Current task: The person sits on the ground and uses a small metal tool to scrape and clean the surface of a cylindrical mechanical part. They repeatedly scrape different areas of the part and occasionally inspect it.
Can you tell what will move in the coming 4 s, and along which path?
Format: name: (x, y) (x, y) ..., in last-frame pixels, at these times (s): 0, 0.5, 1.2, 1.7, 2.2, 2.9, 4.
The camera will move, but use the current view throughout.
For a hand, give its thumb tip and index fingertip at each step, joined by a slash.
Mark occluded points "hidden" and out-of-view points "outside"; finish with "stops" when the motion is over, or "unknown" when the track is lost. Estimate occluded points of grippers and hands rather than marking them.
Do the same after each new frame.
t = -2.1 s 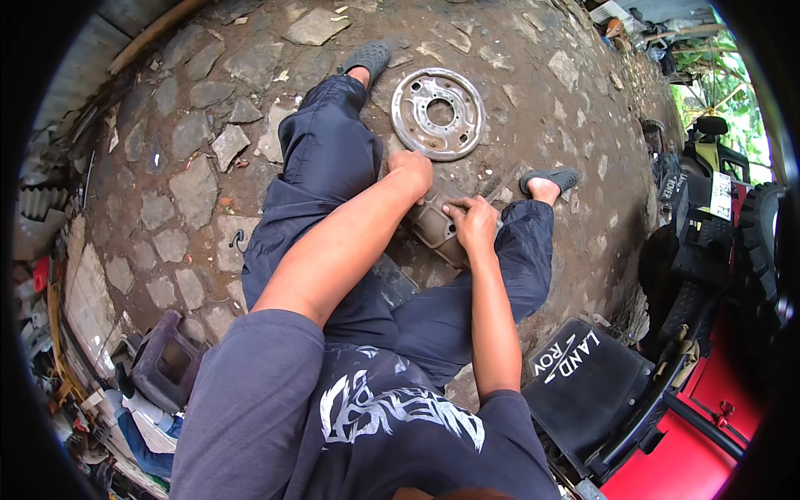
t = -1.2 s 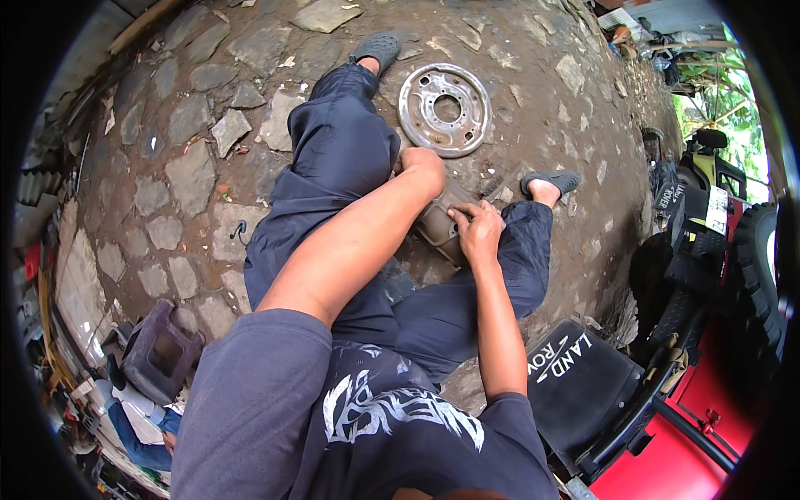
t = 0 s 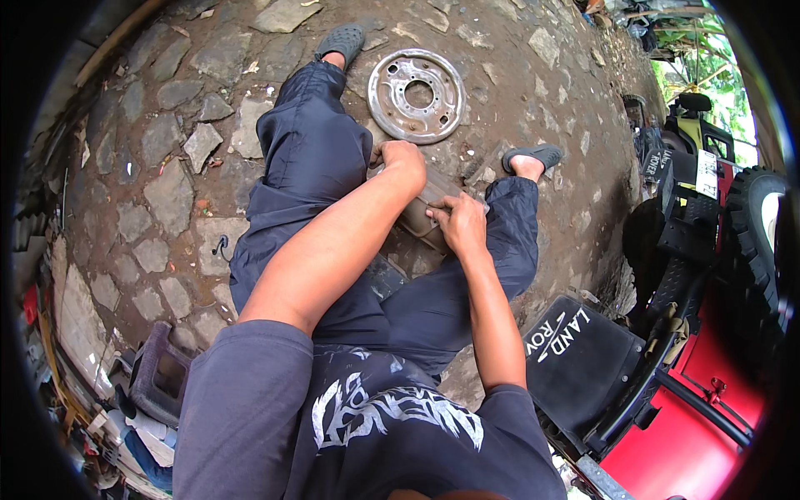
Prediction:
right hand: (431, 211)/(437, 200) (434, 207)/(440, 199) (423, 199)/(429, 190) (428, 202)/(437, 193) (425, 195)/(432, 187) stops

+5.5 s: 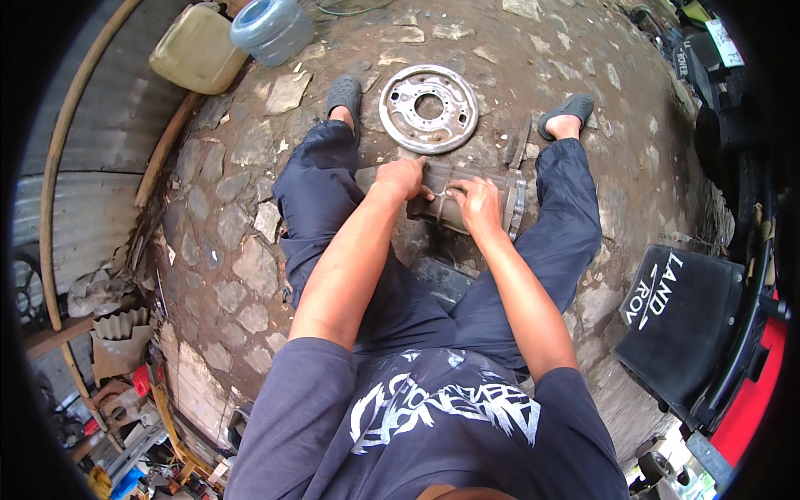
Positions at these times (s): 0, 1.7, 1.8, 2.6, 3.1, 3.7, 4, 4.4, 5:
cylindrical metal housing: (452, 197) (461, 209) (462, 209) (466, 205) stops
left hand: (430, 201)/(422, 159) (437, 203)/(424, 168) (437, 203)/(424, 168) (441, 197)/(428, 165) (438, 179)/(439, 176) stops
right hand: (450, 191)/(453, 184) (457, 189)/(462, 178) (457, 190)/(462, 178) (467, 189)/(474, 181) (470, 185)/(478, 177) (475, 190)/(480, 180) (469, 188)/(475, 179) (469, 189)/(473, 180) (478, 198)/(482, 190)

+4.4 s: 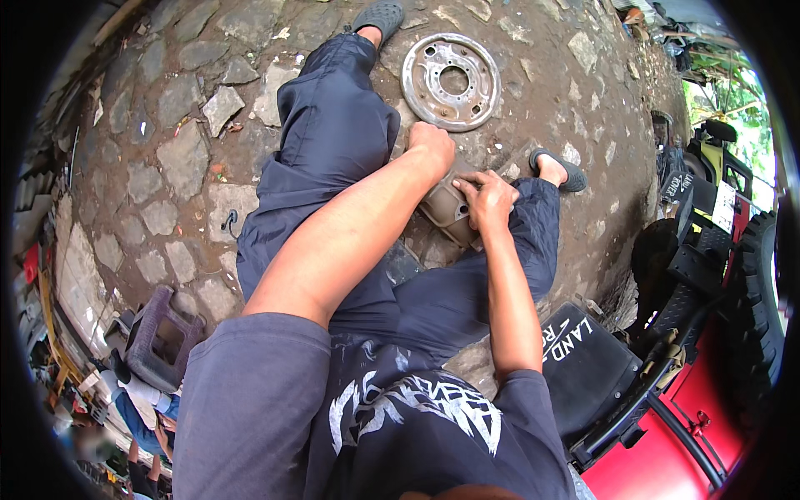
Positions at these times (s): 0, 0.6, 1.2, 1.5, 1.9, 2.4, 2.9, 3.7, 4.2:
left hand: (439, 157)/(437, 154) (436, 160)/(436, 155) (434, 162)/(436, 152) (438, 159)/(438, 155) (432, 171)/(438, 155) (429, 173)/(437, 153) (437, 156)/(437, 155) stops
right hand: (458, 185)/(465, 178) (462, 197)/(468, 191) (455, 181)/(463, 173) (461, 185)/(469, 178) (462, 185)/(470, 179) (459, 183)/(466, 174) (457, 188)/(465, 180) (460, 189)/(466, 181) (474, 188)/(483, 181)

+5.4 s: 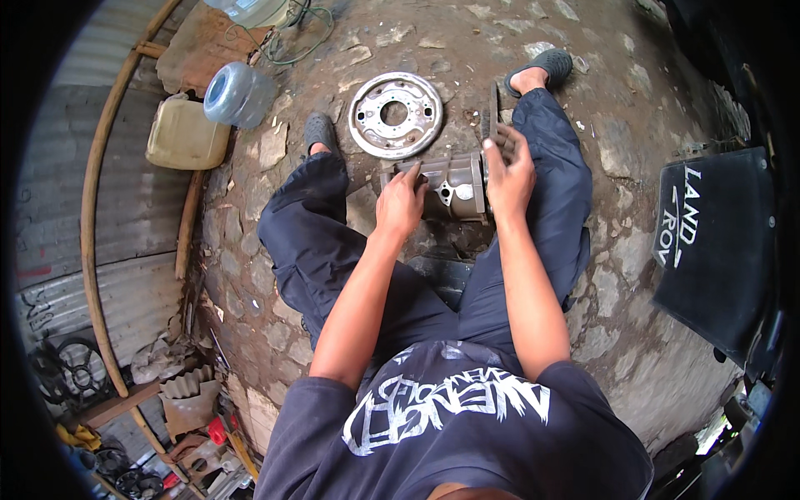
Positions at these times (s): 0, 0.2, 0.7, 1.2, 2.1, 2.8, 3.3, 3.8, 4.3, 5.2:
small brown sandpaper piece: (420, 180) (426, 177) (435, 174) (434, 178) (421, 182) (429, 181) (438, 180) (436, 178) (435, 181) (430, 188)
left hand: (422, 184)/(418, 175) (426, 185)/(425, 175) (437, 178)/(436, 170) (433, 181)/(434, 173) (425, 183)/(426, 176) (432, 181)/(434, 174) (438, 178)/(438, 170) (435, 178)/(435, 172) (435, 180)/(434, 173) (434, 189)/(436, 180)
right hand: (484, 143)/(496, 129) (475, 139)/(500, 124) (477, 141)/(483, 139) stops

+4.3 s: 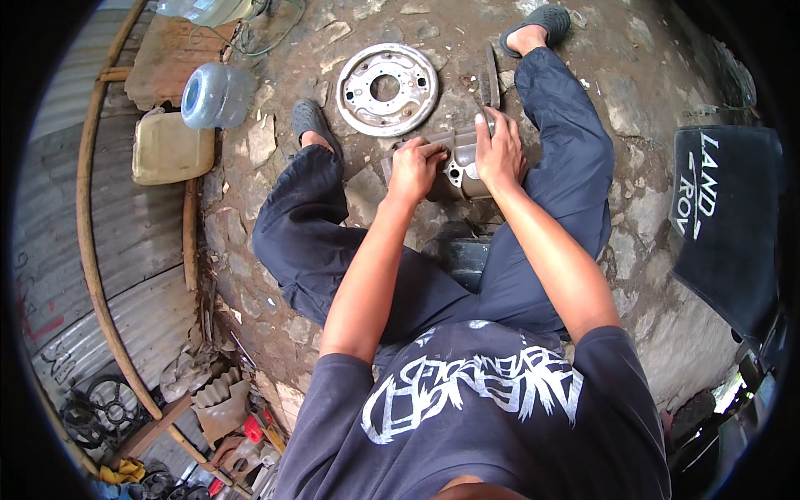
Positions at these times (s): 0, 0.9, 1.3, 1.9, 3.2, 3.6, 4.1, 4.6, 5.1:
small brown sandpaper piece: (441, 157) (437, 165) (428, 166) (438, 168) (446, 149) (460, 154) (424, 172) (468, 177) (498, 161)
left hand: (442, 157)/(439, 149) (441, 167)/(442, 157) (430, 170)/(434, 161) (437, 168)/(439, 159) (451, 143)/(446, 137) (459, 152)/(454, 145) (423, 161)/(418, 154) (448, 168)/(457, 141) (470, 165)/(473, 129)
right hand: (480, 117)/(490, 109) (483, 115)/(490, 110) (485, 116)/(491, 111) (484, 116)/(488, 114) (481, 117)/(486, 113) (485, 113)/(489, 110) (480, 108)/(490, 101) (517, 188)/(508, 148) (510, 180)/(512, 134)

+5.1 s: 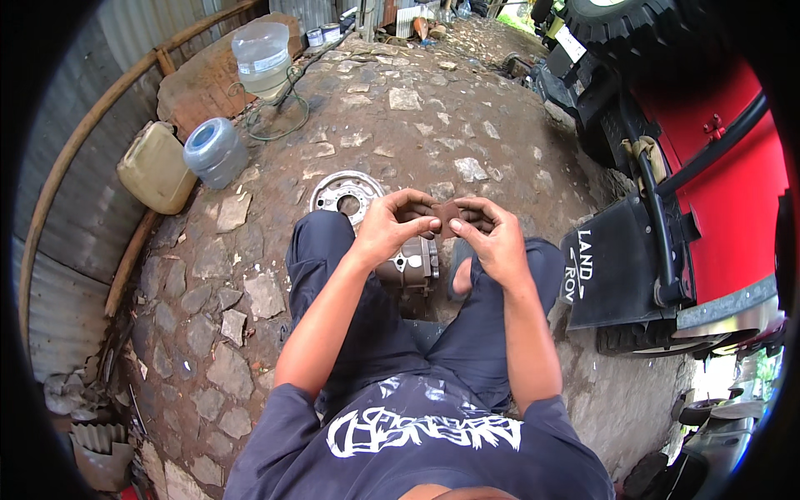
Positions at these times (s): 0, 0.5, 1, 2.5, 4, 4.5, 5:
small brown sandpaper piece: (446, 217) (418, 191) (418, 178) (422, 198) hidden hidden hidden
left hand: (434, 217)/(434, 204) (415, 190)/(410, 180) (411, 179)/(408, 179) (417, 195)/(415, 191) (376, 251)/(366, 251) stops
right hand: (453, 223)/(453, 207) (427, 187)/(425, 184) (423, 175)/(424, 170) (427, 203)/(423, 195) (411, 254)/(411, 248) (413, 250)/(416, 246) (411, 256)/(415, 250)

